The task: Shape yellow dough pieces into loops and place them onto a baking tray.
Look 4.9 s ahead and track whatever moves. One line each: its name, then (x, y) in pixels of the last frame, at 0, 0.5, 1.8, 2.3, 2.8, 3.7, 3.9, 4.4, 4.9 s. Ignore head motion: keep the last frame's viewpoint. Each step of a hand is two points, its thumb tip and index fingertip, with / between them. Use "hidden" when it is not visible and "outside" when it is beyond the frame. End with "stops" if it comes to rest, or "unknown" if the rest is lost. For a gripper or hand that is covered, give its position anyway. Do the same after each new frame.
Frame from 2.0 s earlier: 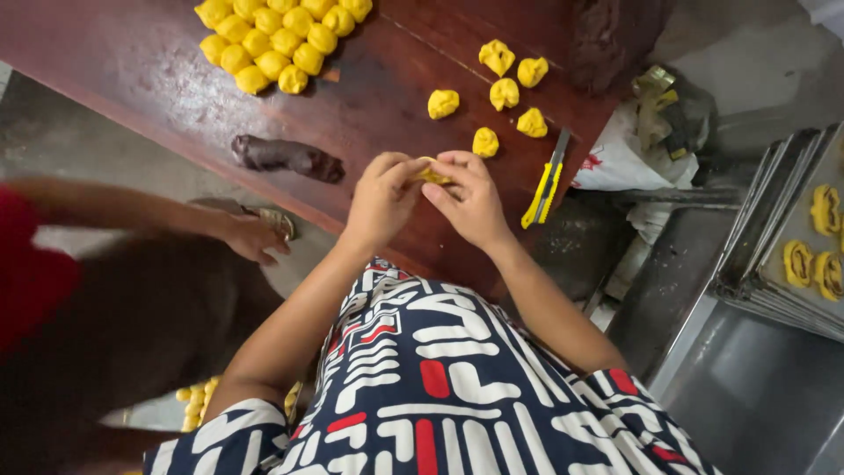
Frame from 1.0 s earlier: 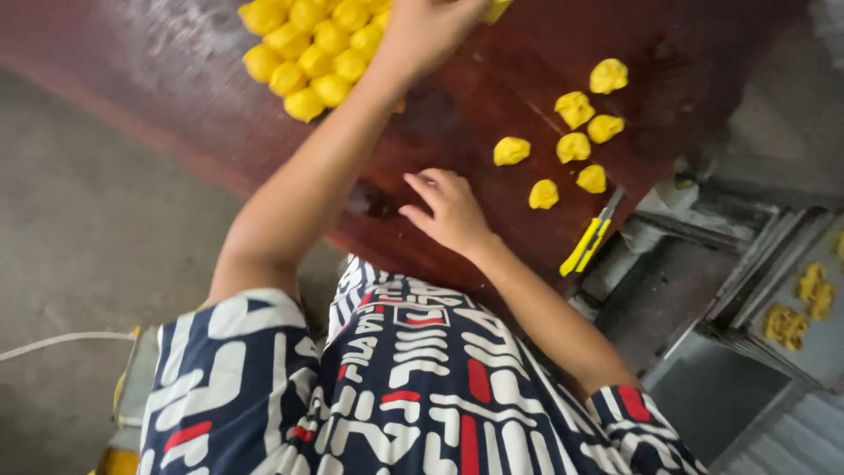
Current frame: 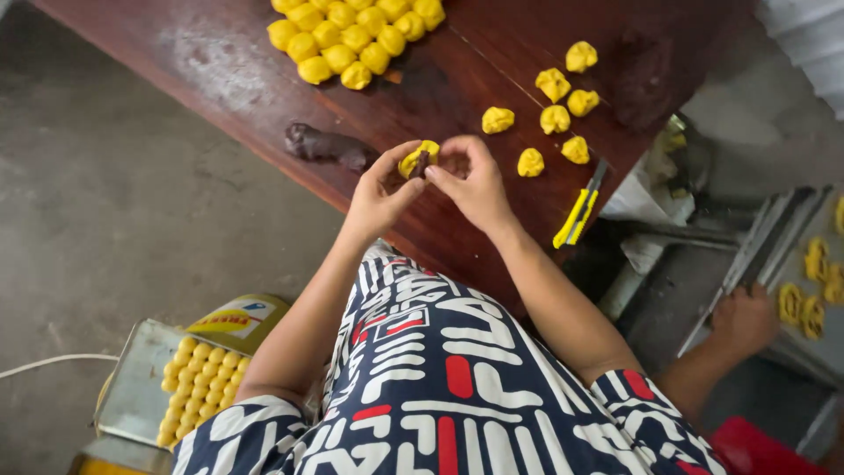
yellow dough piece: (418, 158) (446, 176) (537, 50) stops
yellow dough piece: hidden hidden outside (375, 39) (275, 169) (396, 157) (421, 153) (431, 142) (445, 141)
left hand: (415, 175)/(414, 143) (443, 171)/(447, 145) outside outside (266, 177)/(258, 161) (388, 168)/(390, 146) (422, 166)/(419, 140) (429, 143)/(434, 128) (438, 142)/(444, 122)
right hand: (432, 171)/(434, 152) (455, 175)/(451, 150) (529, 86)/(543, 56) (398, 158)/(397, 136) (374, 167)/(373, 146) (415, 173)/(414, 147) (432, 168)/(439, 130) (445, 146)/(444, 127) (448, 151)/(451, 123)

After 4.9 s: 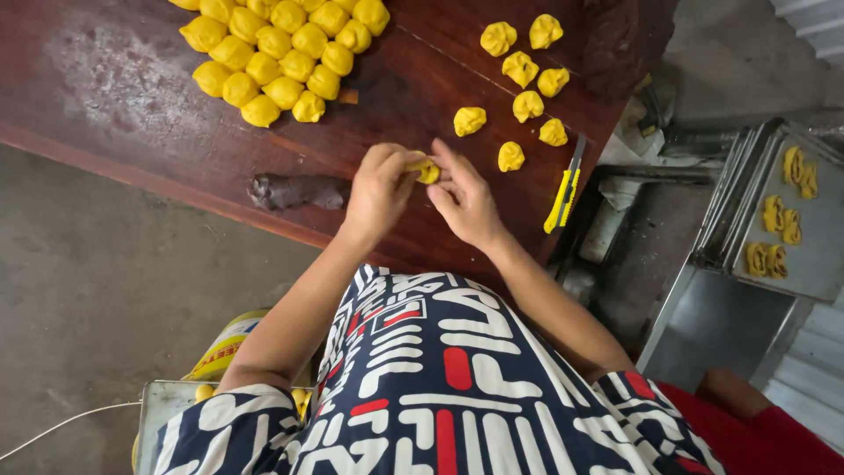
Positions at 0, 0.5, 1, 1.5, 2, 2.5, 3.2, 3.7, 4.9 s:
yellow utility knife: (564, 189) (564, 189) (571, 175) (564, 187) (572, 134) stops
yellow dough piece: (423, 170) (486, 45) (480, 92) stops
yellow dough piece: (510, 157) (510, 157) (510, 157) (522, 158) (513, 211) (508, 217) (495, 225) (498, 239) (502, 232)
left hand: (418, 178)/(420, 159) (369, 179)/(372, 144) (439, 174)/(457, 149) (511, 184)/(537, 155) (514, 221)/(525, 194) (449, 229)/(446, 210) (439, 215)/(429, 200) (443, 233)/(442, 217) (493, 218)/(490, 213)
right hand: (430, 184)/(428, 156) (482, 59)/(475, 53) (555, 187)/(580, 163) (567, 198)/(589, 182) (568, 163)/(594, 137) (504, 218)/(505, 209) (455, 179)/(456, 145) (481, 205)/(484, 177) (505, 219)/(507, 208)

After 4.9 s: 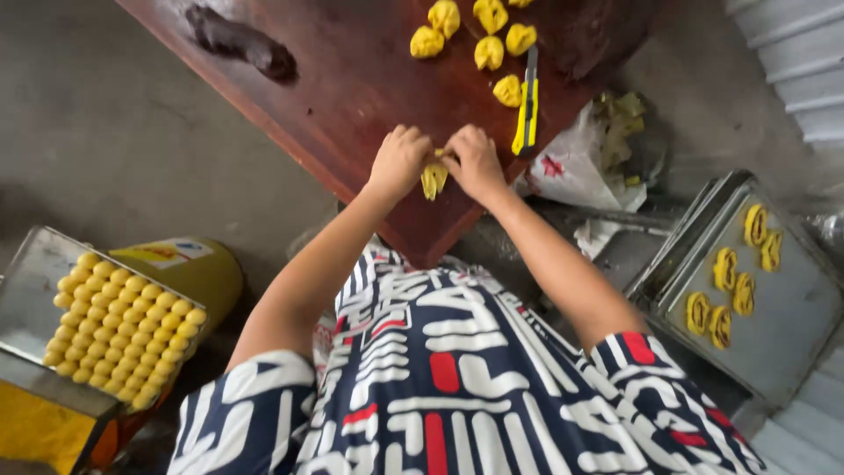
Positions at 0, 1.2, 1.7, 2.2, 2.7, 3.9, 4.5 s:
yellow dough piece: (434, 174) hidden hidden outside outside stops
yellow dough piece: (426, 42) (426, 42) (426, 42) (426, 42) (433, 95) hidden (429, 150)
left hand: (429, 155)/(427, 149) (373, 143)/(364, 116) (387, 139)/(387, 122) (375, 131)/(368, 109) (375, 129)/(371, 113) (376, 128)/(374, 112) (368, 133)/(367, 114)
right hand: (440, 160)/(444, 146) (403, 196)/(413, 158) (412, 161)/(427, 133) outside (431, 102)/(437, 86) (393, 87)/(407, 50) (390, 79)/(398, 44)

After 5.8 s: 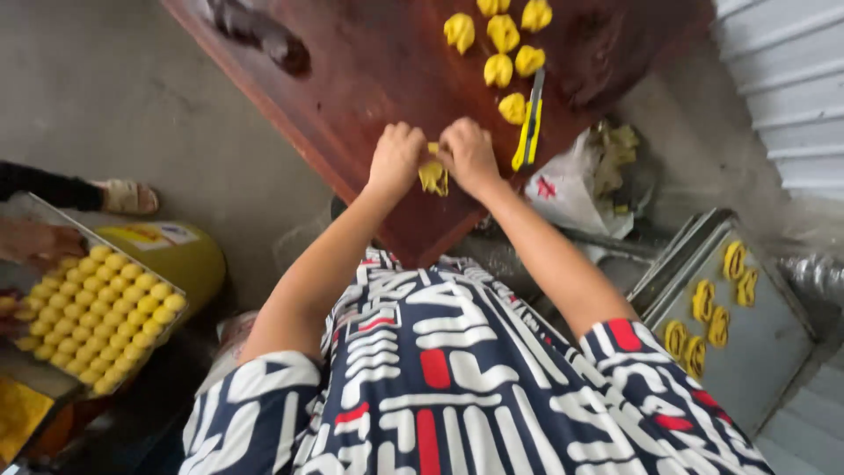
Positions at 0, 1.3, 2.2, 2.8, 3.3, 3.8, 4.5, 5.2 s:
yellow dough piece: (459, 32) (459, 32) (451, 37) (435, 155) (422, 170) (427, 160) (439, 170) (442, 182)
yellow dough piece: (433, 172) hidden outside stops
left hand: (427, 161)/(423, 154) (363, 116)/(358, 92) (354, 110)/(350, 94) (363, 110)/(360, 97) (353, 111)/(350, 95) (365, 129)/(370, 105) (441, 232)/(444, 207) (431, 172)/(426, 163)
right hand: (435, 161)/(441, 152) (393, 124)/(413, 84) (449, 45)/(441, 21) (442, 112)/(452, 103) (387, 104)/(399, 69) (422, 122)/(423, 95) (466, 219)/(453, 203) (444, 174)/(448, 157)

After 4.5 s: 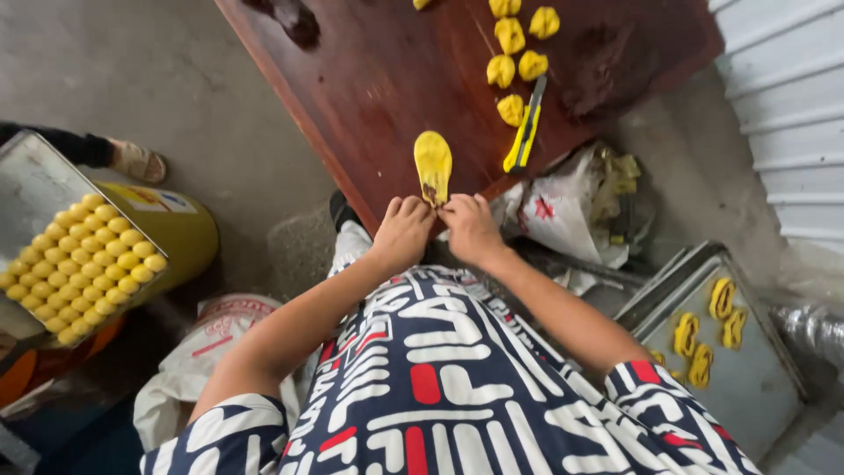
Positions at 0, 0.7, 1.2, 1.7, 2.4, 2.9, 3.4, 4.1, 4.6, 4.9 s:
yellow dough piece: (433, 166) (434, 179) (428, 181) (413, 171) (448, 4) stops
yellow dough piece: (501, 71) (501, 71) (501, 71) (501, 71) (493, 61) (448, 123) (424, 149) (415, 149) (417, 143) (428, 150)
left hand: (425, 225)/(431, 201) (424, 166)/(420, 156) (400, 143)/(383, 105) (370, 86)/(359, 54) (362, 78)/(352, 48) (364, 81)/(355, 53) (365, 81)/(357, 55) (358, 76)/(351, 50) (370, 120)/(379, 88) (417, 203)/(426, 173)
right hand: (452, 217)/(442, 200) (436, 169)/(441, 152) (404, 121)/(418, 93) (406, 133)/(427, 97) (462, 29)/(491, 2) (445, 123)/(444, 111) (424, 128)/(432, 114) (389, 84)/(399, 54) (437, 119)/(440, 93) (441, 203)/(432, 175)

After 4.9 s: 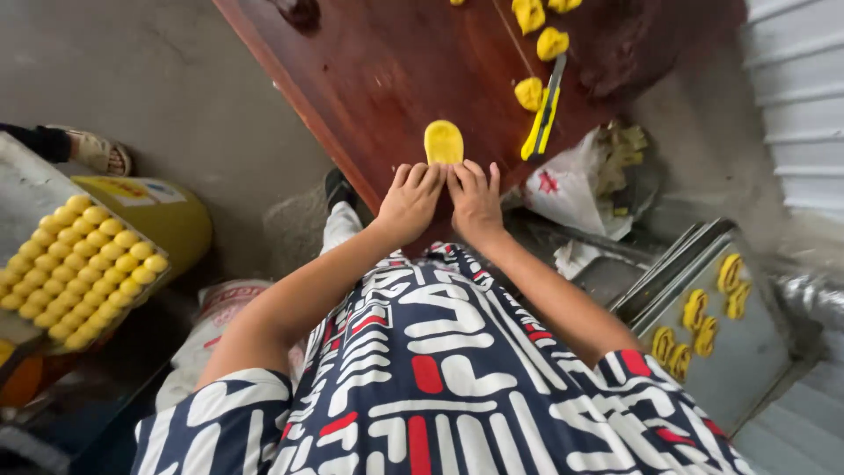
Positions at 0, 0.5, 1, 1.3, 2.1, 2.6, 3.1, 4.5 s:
yellow dough piece: (443, 144) (444, 163) (444, 162) (440, 170) (465, 67) outside hidden outside
yellow dough piece: (529, 94) (529, 94) (529, 94) (529, 94) (529, 94) (510, 93) (489, 92) (439, 145)
left hand: (434, 201)/(442, 169) (427, 163)/(429, 133) (438, 147)/(432, 134) (432, 157)/(427, 121) (364, 92)/(359, 66) (362, 89)/(357, 63) (367, 97)/(366, 76) (363, 86)/(358, 64)
right hand: (458, 198)/(448, 170) (456, 164)/(456, 134) (447, 155)/(449, 130) (435, 144)/(444, 108) (414, 123)/(431, 80) (496, 14)/outside (487, 107)/(490, 83) (409, 61)/(423, 26)

